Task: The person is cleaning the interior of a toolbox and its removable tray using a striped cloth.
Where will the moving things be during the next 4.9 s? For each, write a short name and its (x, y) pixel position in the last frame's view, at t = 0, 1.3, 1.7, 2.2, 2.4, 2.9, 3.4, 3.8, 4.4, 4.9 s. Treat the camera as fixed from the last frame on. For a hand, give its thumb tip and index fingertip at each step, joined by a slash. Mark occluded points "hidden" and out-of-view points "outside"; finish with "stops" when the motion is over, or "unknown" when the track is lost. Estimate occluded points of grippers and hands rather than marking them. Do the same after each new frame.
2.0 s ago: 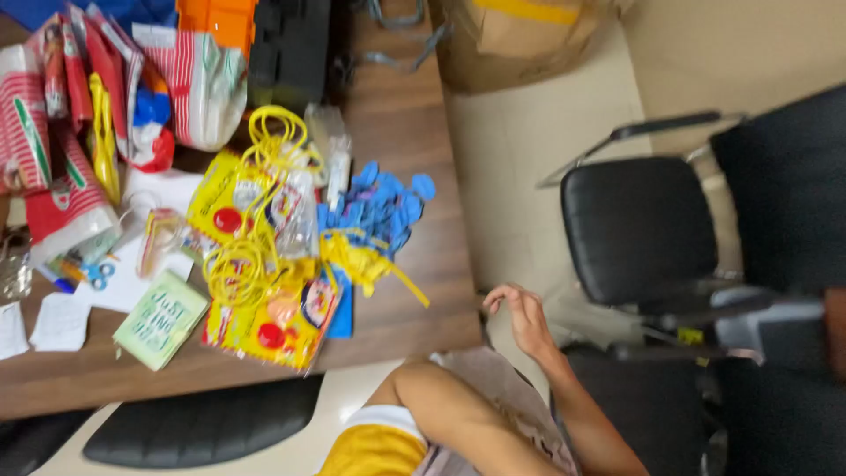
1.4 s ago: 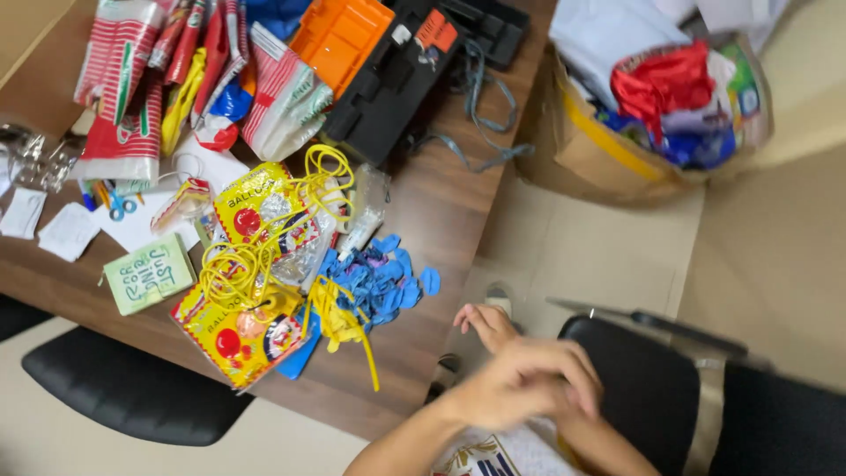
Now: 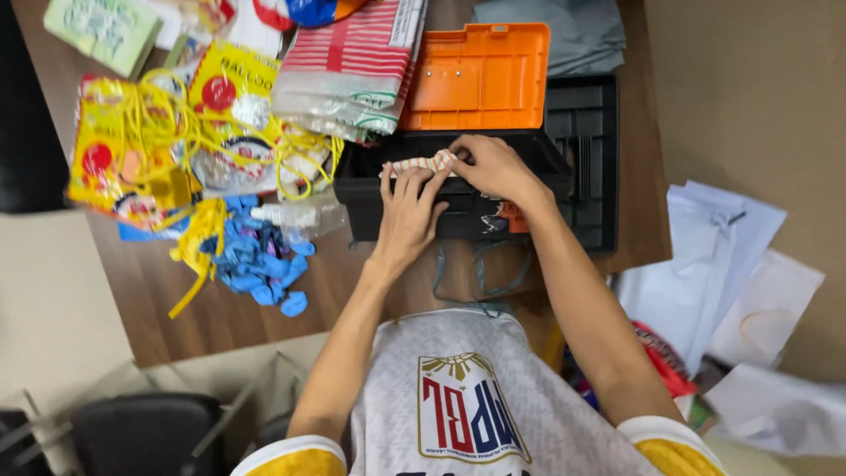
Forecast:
black toolbox with orange lid: (452, 152) (459, 170) (464, 185) (462, 196) (463, 190) (465, 193) (458, 191) stops
orange and white striped cloth: (423, 164) (435, 226) (436, 249) (476, 208) (448, 212) (487, 207) (399, 244) (420, 219) (404, 221) (423, 235)
left hand: (444, 206)/(444, 168) (430, 273)/(438, 247) (381, 246)/(369, 212) (360, 241)/(359, 204) (360, 240)/(356, 205) (368, 250)/(372, 213) (348, 239)/(340, 230) stops
right hand: (452, 166)/(454, 152) (464, 241)/(462, 231) (458, 256)/(461, 251) (491, 229)/(500, 220) (453, 232)/(457, 223) (489, 216)/(494, 202) (408, 266)/(399, 264) (423, 248)/(404, 222) (409, 241)/(385, 232) (421, 239)/(412, 232)

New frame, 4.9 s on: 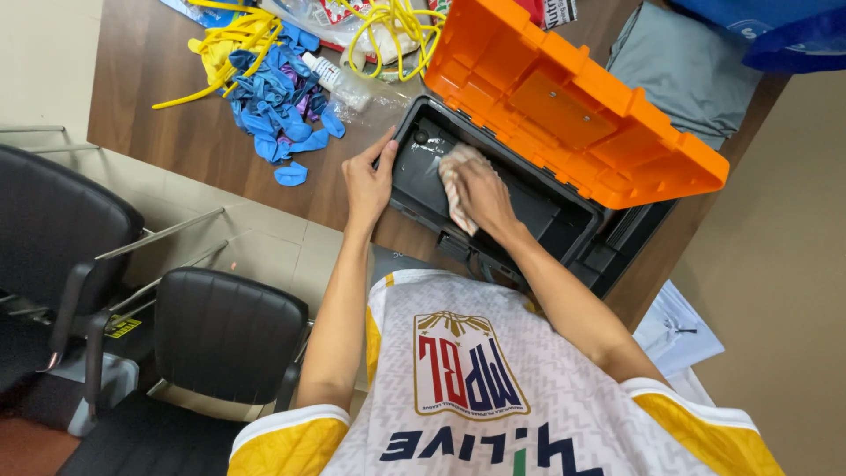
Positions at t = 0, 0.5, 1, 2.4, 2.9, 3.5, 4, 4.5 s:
orange and white striped cloth: (459, 182) (434, 173) (444, 190) (449, 194) (442, 202) (444, 198) (448, 195) (443, 201)
small black cap: (422, 135) (437, 148) (454, 163) hidden hidden hidden (441, 167) (445, 168)
left hand: (392, 143)/(389, 130) (391, 142)/(388, 127) (430, 171)/(438, 139) (442, 183)/(455, 142) (440, 189)/(452, 147) (439, 188)/(449, 146) (437, 186)/(442, 145) (432, 180)/(437, 156)
right hand: (455, 185)/(450, 172) (413, 154)/(423, 133) (458, 169)/(451, 154) (450, 160)/(439, 151) (450, 159)/(434, 163) (455, 161)/(438, 159) (463, 164)/(441, 157) (455, 175)/(444, 163)

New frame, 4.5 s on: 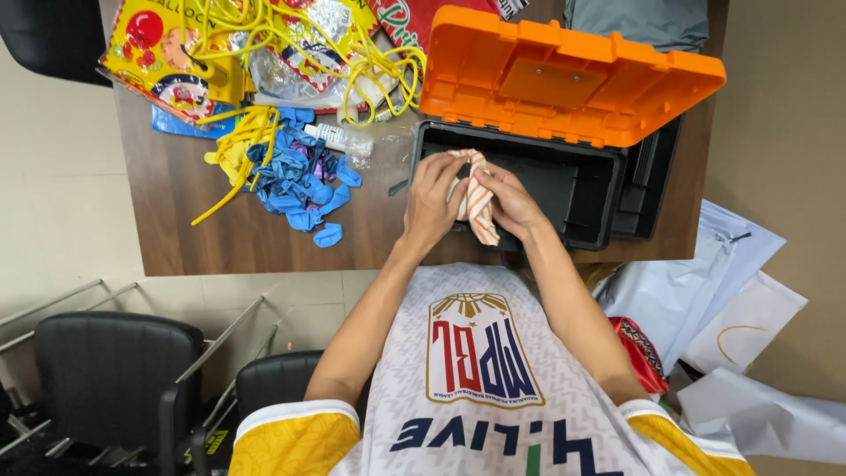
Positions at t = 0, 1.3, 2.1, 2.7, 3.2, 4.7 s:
orange and white striped cloth: (477, 196) (543, 179) (472, 175) (436, 171) (421, 145) (554, 186)
small black cap: (463, 169) hidden (427, 179) (423, 177) (425, 177) hidden
left hand: (465, 180)/(462, 156) (466, 174)/(457, 162) (434, 173)/(422, 161) (428, 177)/(417, 166) (429, 181)/(418, 168) (469, 178)/(459, 169)
right hand: (480, 168)/(465, 163) (533, 190)/(531, 165) (472, 188)/(463, 179) (437, 165)/(431, 153) (432, 161)/(424, 144) (546, 195)/(529, 173)

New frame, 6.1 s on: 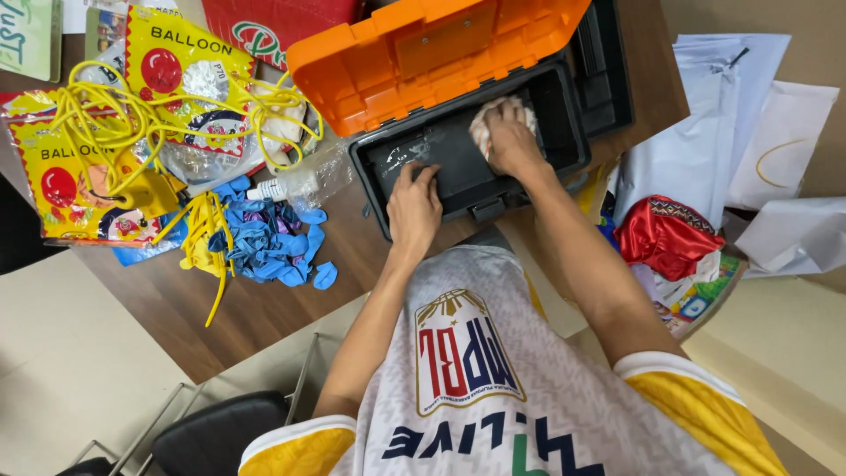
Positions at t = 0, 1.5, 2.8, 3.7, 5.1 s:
orange and white striped cloth: (500, 128) (459, 129) (359, 187) (427, 176) (488, 161)
small black cap: hidden (398, 161) (340, 234) (345, 219) (345, 219)
left hand: (431, 182)/(436, 167) (414, 172)/(413, 162) (356, 239)/(346, 230) (385, 202)/(374, 175) (391, 187)/(386, 170)
right hand: (492, 149)/(487, 117) (460, 124)/(459, 107) (364, 205)/(356, 159) (432, 192)/(432, 168) (498, 164)/(482, 148)

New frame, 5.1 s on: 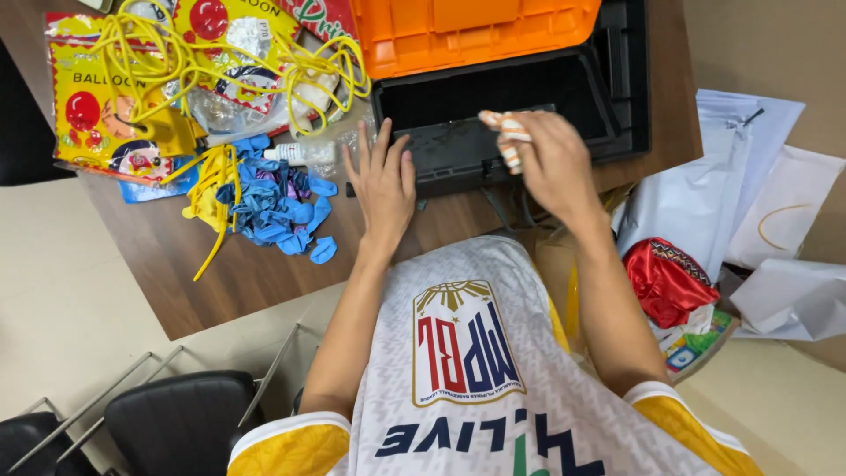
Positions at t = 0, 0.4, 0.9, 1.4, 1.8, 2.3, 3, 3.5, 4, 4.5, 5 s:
black toolbox with orange lid: (482, 93) (490, 85) (481, 80) (464, 112) (469, 111) (476, 78) (488, 90) stops
orange and white striped cloth: (508, 136) (548, 124) (603, 144) (565, 120) (571, 103) (587, 90) (382, 156) (348, 192) (352, 198) stops
gray strap: (518, 212) (518, 212) (518, 212) (518, 212) (518, 212) (518, 212) (518, 212) (518, 212) (518, 212) (518, 212) (532, 193)
left hand: (408, 155)/(406, 138) (544, 129)/(534, 93) (599, 99)/(578, 67) (592, 145)/(573, 149) (601, 173)/(570, 168) (556, 160)/(532, 130) (338, 220)/(319, 195) (331, 230)/(284, 221) (425, 204)/(422, 199) (458, 220)/(439, 195) (481, 225)/(475, 203)
right hand: (518, 140)/(504, 123) (535, 147)/(531, 131) (666, 133)/(672, 108) (608, 103)/(614, 84) (598, 79)/(609, 65) (596, 95)/(588, 80) (351, 200)/(337, 185) (356, 234)/(334, 219) (441, 210)/(442, 184) (503, 229)/(479, 205) (516, 234)/(504, 203)

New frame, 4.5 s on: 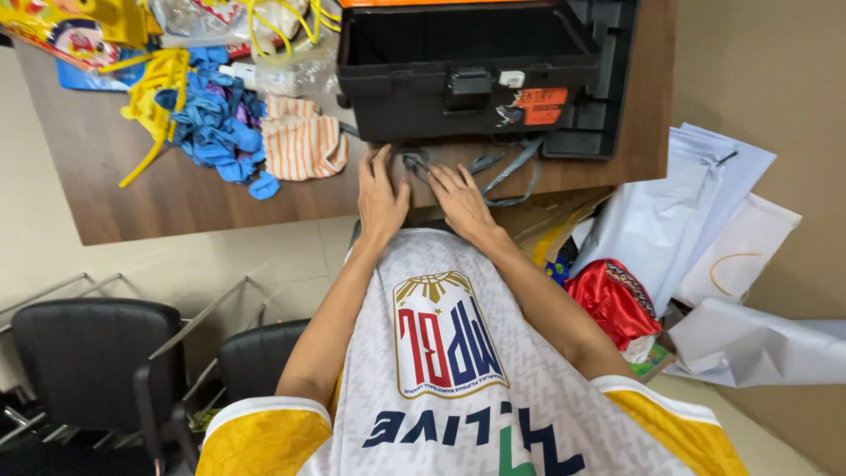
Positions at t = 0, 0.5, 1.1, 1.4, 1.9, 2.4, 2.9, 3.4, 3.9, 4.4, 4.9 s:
gray strap: (492, 169) (484, 171) (480, 173) (488, 176) (513, 162) (529, 170) (562, 183) (594, 173) (567, 189) (503, 248) (377, 247)
left hand: (403, 179)/(387, 147) (428, 193)/(426, 169) (422, 199)/(425, 171) (463, 201)/(465, 173) (493, 165)/(494, 139) (532, 192)/(530, 176) (539, 189)/(549, 195) (597, 173)/(605, 146) (491, 206)/(511, 163) (469, 250)/(479, 210) (359, 242)/(395, 234)
right hand: (451, 204)/(431, 172) (464, 212)/(456, 177) (436, 198)/(432, 186) (456, 215)/(462, 191) (516, 180)/(543, 169) (540, 189)/(530, 187) (580, 190)/(567, 193) (597, 194)/(579, 187) (641, 177)/(619, 171) (530, 271)/(472, 242) (364, 277)/(360, 249)

